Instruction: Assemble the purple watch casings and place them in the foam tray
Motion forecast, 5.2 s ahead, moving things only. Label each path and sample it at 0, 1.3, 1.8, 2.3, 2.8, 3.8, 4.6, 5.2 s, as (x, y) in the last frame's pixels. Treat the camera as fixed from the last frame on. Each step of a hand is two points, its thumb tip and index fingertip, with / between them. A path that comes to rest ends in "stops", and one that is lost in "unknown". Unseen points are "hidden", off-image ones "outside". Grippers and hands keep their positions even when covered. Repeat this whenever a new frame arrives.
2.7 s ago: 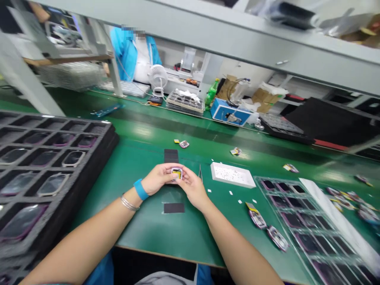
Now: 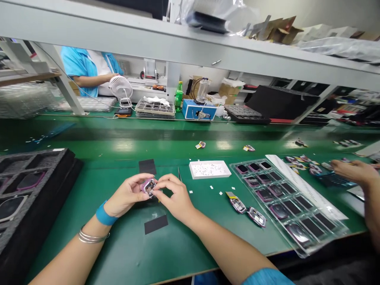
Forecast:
purple watch casing: (150, 187) (149, 183) (147, 185) (153, 188) (145, 183) (155, 196) (154, 208) (155, 206)
left hand: (150, 196)/(153, 177) (148, 185)/(151, 171) (145, 188)/(147, 173) (155, 194)/(150, 177) (144, 185)/(144, 171) (161, 192)/(160, 188) (157, 205)/(160, 199) (156, 204)/(160, 198)
right hand: (154, 191)/(153, 191) (165, 181)/(165, 184) (179, 170)/(176, 167) (162, 186)/(159, 188) (153, 202)/(155, 188) (160, 185)/(155, 174) (165, 220)/(161, 218) (167, 214)/(163, 218)

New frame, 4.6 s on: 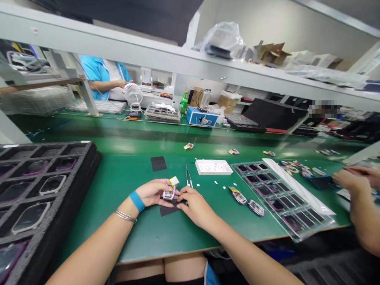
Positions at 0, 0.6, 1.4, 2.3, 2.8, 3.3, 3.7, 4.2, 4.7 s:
purple watch casing: (169, 193) (169, 192) (167, 180) (168, 182) (173, 180) (171, 178) (171, 176) (161, 171) outside
purple watch casing: (190, 146) (190, 146) (190, 146) (190, 146) (190, 146) (190, 146) (190, 146) (190, 146) (169, 144)
left hand: (174, 189)/(175, 185) (173, 188)/(174, 184) (174, 175)/(169, 176) (177, 176)/(172, 178) (180, 182)/(178, 175) (173, 177)/(175, 172) (176, 173)/(176, 167) (170, 171)/(167, 161) outside
right hand: (178, 205)/(175, 202) (180, 200)/(176, 202) (173, 183)/(179, 182) (175, 184)/(175, 182) (178, 173)/(176, 175) (176, 178)/(169, 178) (175, 179)/(174, 167) (171, 165)/(168, 161) (166, 139)/(174, 142)

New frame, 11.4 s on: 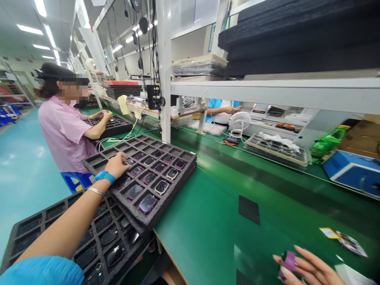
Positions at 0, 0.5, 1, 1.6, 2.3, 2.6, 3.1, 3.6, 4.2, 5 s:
purple watch casing: hidden (292, 258) (282, 254) (282, 256) (280, 250) (281, 256) (280, 253) (265, 232) (278, 269) (253, 260)
left hand: (129, 165)/(126, 159) outside/(301, 248) (286, 264)/(281, 238) (287, 270)/(286, 245) (281, 256)/(281, 235) (285, 265)/(285, 241) (286, 267)/(282, 240) (266, 236)/(267, 221) (291, 271)/(289, 266) (269, 267)/(273, 265)

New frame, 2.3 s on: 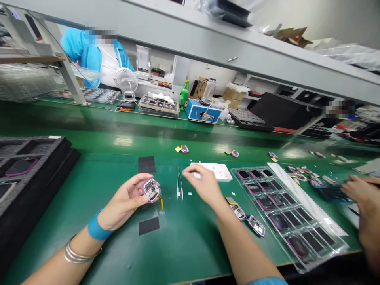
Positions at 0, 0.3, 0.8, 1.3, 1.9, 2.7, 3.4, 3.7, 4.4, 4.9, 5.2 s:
purple watch casing: (151, 190) (154, 193) (155, 190) (145, 182) (157, 201) (147, 207) (147, 199) (148, 199) (148, 200) (150, 197) (149, 192)
left hand: (151, 195)/(153, 177) (154, 199)/(155, 179) (157, 198)/(156, 179) (144, 185)/(147, 171) (163, 196)/(164, 191) (152, 204)/(157, 198) (155, 192)/(154, 188) (156, 193)/(154, 190) (157, 194)/(155, 190) (157, 198)/(157, 191) (150, 190)/(155, 182)
right hand: (188, 174)/(186, 174) (163, 191)/(161, 191) (163, 189)/(159, 193) (160, 197)/(160, 186) (162, 190)/(156, 186) (159, 217)/(157, 219) (154, 197)/(159, 196) (150, 200)/(159, 194) (154, 194)/(156, 181) (156, 189)/(154, 190) (153, 197)/(147, 202)

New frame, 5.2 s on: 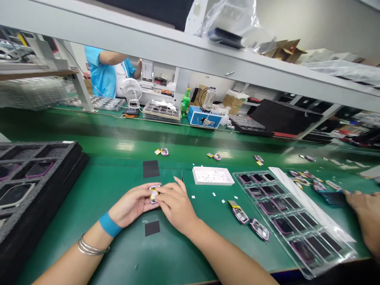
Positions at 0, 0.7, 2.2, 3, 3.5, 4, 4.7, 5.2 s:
purple watch casing: (164, 152) (164, 152) (165, 189) (153, 193) (157, 193) (154, 193) (157, 195) (149, 193)
left hand: (155, 193)/(160, 186) (151, 188)/(155, 176) (153, 215)/(151, 185) (153, 200)/(153, 178) (156, 202)/(151, 180) (153, 195)/(155, 179) (156, 200)/(157, 182) (147, 196)/(151, 180)
right hand: (158, 200)/(153, 204) (162, 176)/(162, 168) (164, 194)/(168, 181) (159, 198)/(156, 197) (158, 199)/(158, 200) (199, 174)/(197, 172) (164, 195)/(159, 200) (162, 202)/(162, 195)

